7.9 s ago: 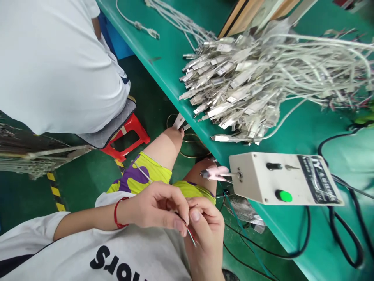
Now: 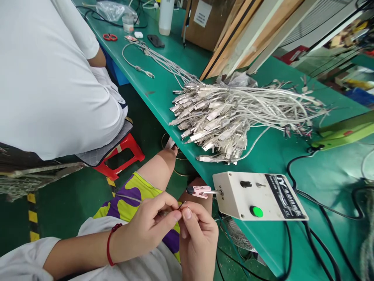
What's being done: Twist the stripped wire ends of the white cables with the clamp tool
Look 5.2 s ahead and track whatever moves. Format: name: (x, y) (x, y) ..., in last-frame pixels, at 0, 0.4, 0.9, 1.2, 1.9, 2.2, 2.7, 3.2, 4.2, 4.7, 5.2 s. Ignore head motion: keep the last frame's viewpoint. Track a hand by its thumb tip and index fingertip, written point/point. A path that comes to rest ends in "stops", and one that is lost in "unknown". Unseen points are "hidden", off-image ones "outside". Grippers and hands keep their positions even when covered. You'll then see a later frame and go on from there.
white cable with stripped wires: (131, 198) (130, 200) (133, 202) (133, 201) (130, 200) (129, 203) (130, 195) (135, 188) (139, 181) (138, 182) (132, 191)
left hand: (180, 211)/(176, 216) (177, 207)/(176, 213) (181, 213)/(180, 216) (183, 216)/(184, 216) (176, 208)/(179, 215) (179, 212)/(180, 220) (178, 207)/(178, 213) (177, 200)/(177, 200) (184, 192)/(178, 194) (180, 189)/(179, 194) (174, 204)/(173, 208)
right hand: (186, 205)/(179, 209) (183, 209)/(179, 207) (186, 209)/(180, 208) (194, 209)/(185, 213) (183, 211)/(179, 204) (186, 212)/(183, 214) (193, 208)/(185, 201) (181, 199)/(180, 200) (210, 192)/(197, 184) (209, 199)/(190, 196) (182, 211)/(176, 210)

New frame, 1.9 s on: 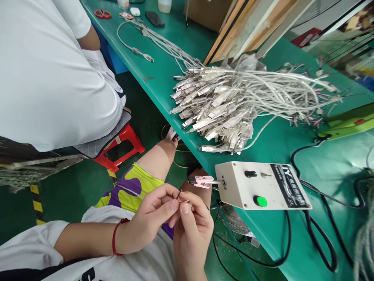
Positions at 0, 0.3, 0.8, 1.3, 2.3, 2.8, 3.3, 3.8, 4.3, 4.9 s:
white cable with stripped wires: (130, 191) (129, 193) (130, 186) (135, 179) (139, 171) (138, 173) (132, 182) stops
left hand: (177, 198)/(180, 205) (181, 202)/(182, 209) (180, 197)/(180, 203) (179, 191)/(178, 191) (185, 182)/(179, 185) (182, 179)/(180, 184) (176, 194)/(175, 198) (180, 202)/(178, 201) unknown
right hand: (185, 201)/(181, 195) (188, 203)/(185, 204) (195, 198)/(187, 192) (183, 190)/(182, 191) (213, 182)/(199, 175) (211, 189)/(191, 186) (184, 202)/(178, 200) (185, 197)/(180, 200) unknown

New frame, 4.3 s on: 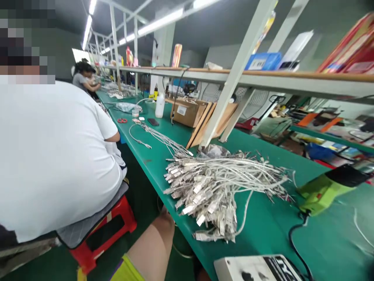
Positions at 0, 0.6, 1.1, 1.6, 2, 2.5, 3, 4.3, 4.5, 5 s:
white cable with stripped wires: outside outside outside outside outside outside outside outside outside (125, 277)

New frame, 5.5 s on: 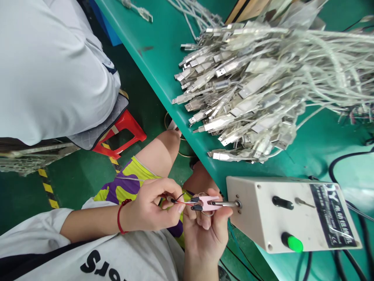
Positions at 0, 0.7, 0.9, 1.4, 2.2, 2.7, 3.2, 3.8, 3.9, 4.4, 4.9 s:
white cable with stripped wires: (130, 179) (128, 180) (127, 183) (125, 187) (128, 178) (130, 179) (128, 182) (124, 189) (124, 190) (123, 191) (124, 189)
left hand: (186, 205)/(179, 204) (181, 204)/(177, 205) (177, 207)/(173, 209) (176, 224)/(174, 226) (183, 204)/(177, 205) (185, 204)/(181, 205) (181, 204)/(177, 206) (178, 231)/(174, 231) (179, 234)/(174, 235) (179, 255)/(180, 246) (180, 243)/(180, 244)
right hand: (230, 204)/(208, 191) (222, 208)/(197, 206) (208, 210)/(192, 216) (182, 223)/(178, 220) (231, 206)/(204, 187) (233, 210)/(201, 188) (205, 204)/(185, 196) (186, 230)/(181, 221) (186, 231)/(183, 222) (187, 228)/(181, 223) (191, 223)/(182, 221)

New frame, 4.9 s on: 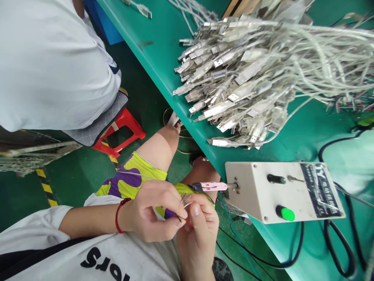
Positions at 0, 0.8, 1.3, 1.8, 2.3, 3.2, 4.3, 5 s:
white cable with stripped wires: (130, 174) (133, 164) (135, 160) (136, 160) (135, 161) (137, 161) (126, 170) (127, 183)
left hand: (185, 219)/(186, 220) (184, 188)/(180, 189) (185, 184)/(182, 184) (184, 182)/(181, 184) (184, 182)/(181, 184) (190, 187)/(189, 187) (179, 205)/(175, 205) (185, 224)/(180, 224)
right hand: (194, 202)/(185, 203) (225, 188)/(206, 176) (226, 190)/(209, 175) (217, 190)/(204, 176) (221, 189)/(204, 174) (228, 191)/(207, 167) (185, 209)/(179, 198) (189, 219)/(184, 217)

